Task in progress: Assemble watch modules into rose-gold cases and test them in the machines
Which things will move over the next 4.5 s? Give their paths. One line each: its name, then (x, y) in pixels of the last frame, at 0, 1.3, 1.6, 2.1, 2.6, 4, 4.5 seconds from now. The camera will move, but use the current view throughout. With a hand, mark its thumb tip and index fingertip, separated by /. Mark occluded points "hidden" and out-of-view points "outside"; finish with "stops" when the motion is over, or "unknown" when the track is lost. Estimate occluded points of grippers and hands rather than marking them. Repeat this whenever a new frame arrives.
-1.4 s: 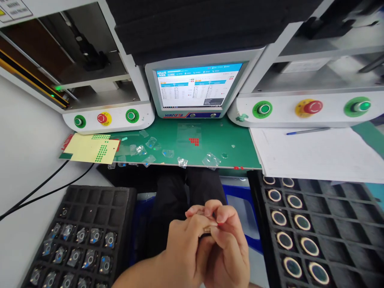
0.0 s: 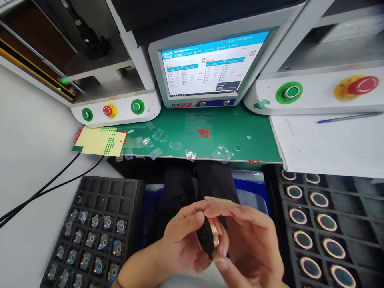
rose-gold watch: (208, 236) (176, 134) stops
rose-gold watch: (79, 199) (81, 203) (82, 204) (106, 196) (192, 209) (206, 227) (207, 228)
left hand: (202, 211)/(218, 237) (89, 192)/(84, 190) (86, 200)/(82, 199) (106, 199)/(98, 191) (198, 214)/(186, 206) (213, 246)/(208, 215) (213, 244)/(210, 217)
right hand: (223, 257)/(234, 211) (223, 185)/(226, 190) (223, 186)/(226, 190) (207, 199)/(212, 206) (199, 211)/(214, 200) (222, 235)/(217, 240) (221, 233)/(218, 240)

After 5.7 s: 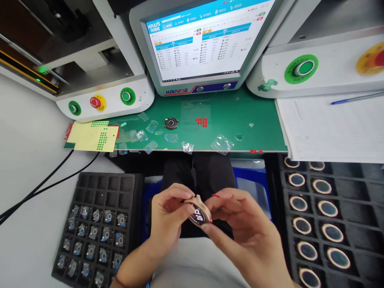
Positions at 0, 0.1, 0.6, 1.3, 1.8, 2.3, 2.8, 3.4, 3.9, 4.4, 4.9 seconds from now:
rose-gold watch: (198, 212) (200, 209) (198, 211) (209, 219) (209, 219) (206, 216) (190, 210) (192, 217) (198, 221) (207, 232) (198, 234)
left hand: (196, 207)/(191, 200) (198, 206)/(198, 200) (204, 226)/(196, 192) (205, 237)/(207, 200) (204, 234)/(209, 203) (201, 233)/(211, 196) (188, 201)/(201, 211) (196, 213)/(211, 220) (202, 228)/(218, 222) (215, 239)/(233, 221) (188, 211)/(211, 235)
right hand: (202, 220)/(216, 201) (205, 212)/(218, 195) (217, 215)/(222, 214) (216, 232)/(221, 241) (217, 231)/(224, 239) (229, 222)/(228, 222) (218, 212)/(220, 208) (203, 211)/(194, 194) (201, 218)/(191, 209) (216, 223)/(205, 225) (199, 264)/(218, 223)

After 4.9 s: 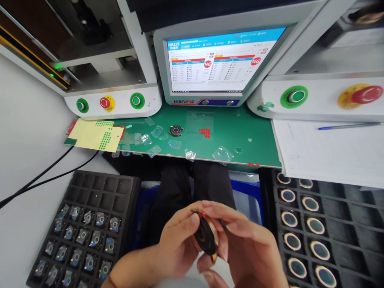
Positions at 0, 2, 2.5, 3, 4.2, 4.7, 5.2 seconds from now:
rose-gold watch: (176, 130) (172, 129) (172, 130) (169, 110) (185, 124) stops
rose-gold watch: (207, 235) hidden hidden (258, 197) (218, 123) stops
left hand: (198, 212)/(219, 237) (171, 134)/(176, 126) (175, 133)/(175, 128) (175, 107)/(176, 110) (92, 33)/(103, 44) unknown

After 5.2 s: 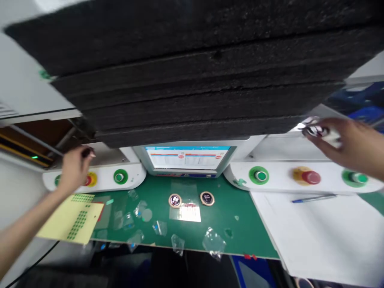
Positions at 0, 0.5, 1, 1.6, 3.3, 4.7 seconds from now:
rose-gold watch: (175, 200) (175, 200) (174, 200) (92, 146) hidden hidden
rose-gold watch: (316, 130) (242, 215) stops
right hand: (298, 136)/(300, 133) (244, 223)/(237, 213) (201, 206)/(200, 195) (206, 208)/(202, 202) unknown

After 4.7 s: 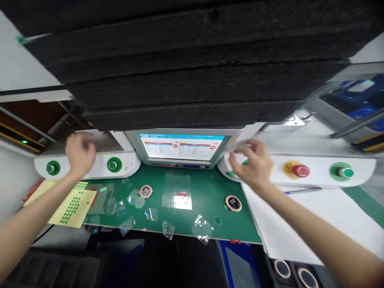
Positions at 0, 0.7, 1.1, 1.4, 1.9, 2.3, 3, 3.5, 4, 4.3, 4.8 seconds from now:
rose-gold watch: (146, 191) (146, 191) (147, 191) (149, 190) outside outside hidden hidden outside (150, 284) (175, 287)
left hand: (98, 143)/(101, 140) (120, 221)/(128, 223) (144, 205)/(151, 199) (155, 197)/(156, 189) outside unknown
right hand: (236, 144)/(240, 147) (183, 176)/(188, 173) (182, 188)/(192, 202) outside outside unknown

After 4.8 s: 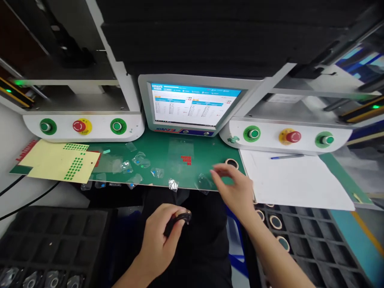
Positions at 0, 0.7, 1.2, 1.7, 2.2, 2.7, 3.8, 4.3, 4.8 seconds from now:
rose-gold watch: (181, 218) (176, 223) (172, 224) (168, 219) (167, 218) (163, 223) outside outside outside
left hand: (181, 217)/(188, 215) (176, 220)/(181, 226) (173, 222)/(178, 227) (168, 216)/(174, 220) (167, 217)/(172, 220) (163, 222)/(168, 222) outside/(219, 260) outside/(225, 278) outside/(224, 281)
right hand: (211, 173)/(213, 173) (180, 158)/(184, 159) (180, 159)/(184, 159) (180, 159)/(184, 158) (180, 158)/(184, 156) (178, 158)/(182, 158) outside outside outside

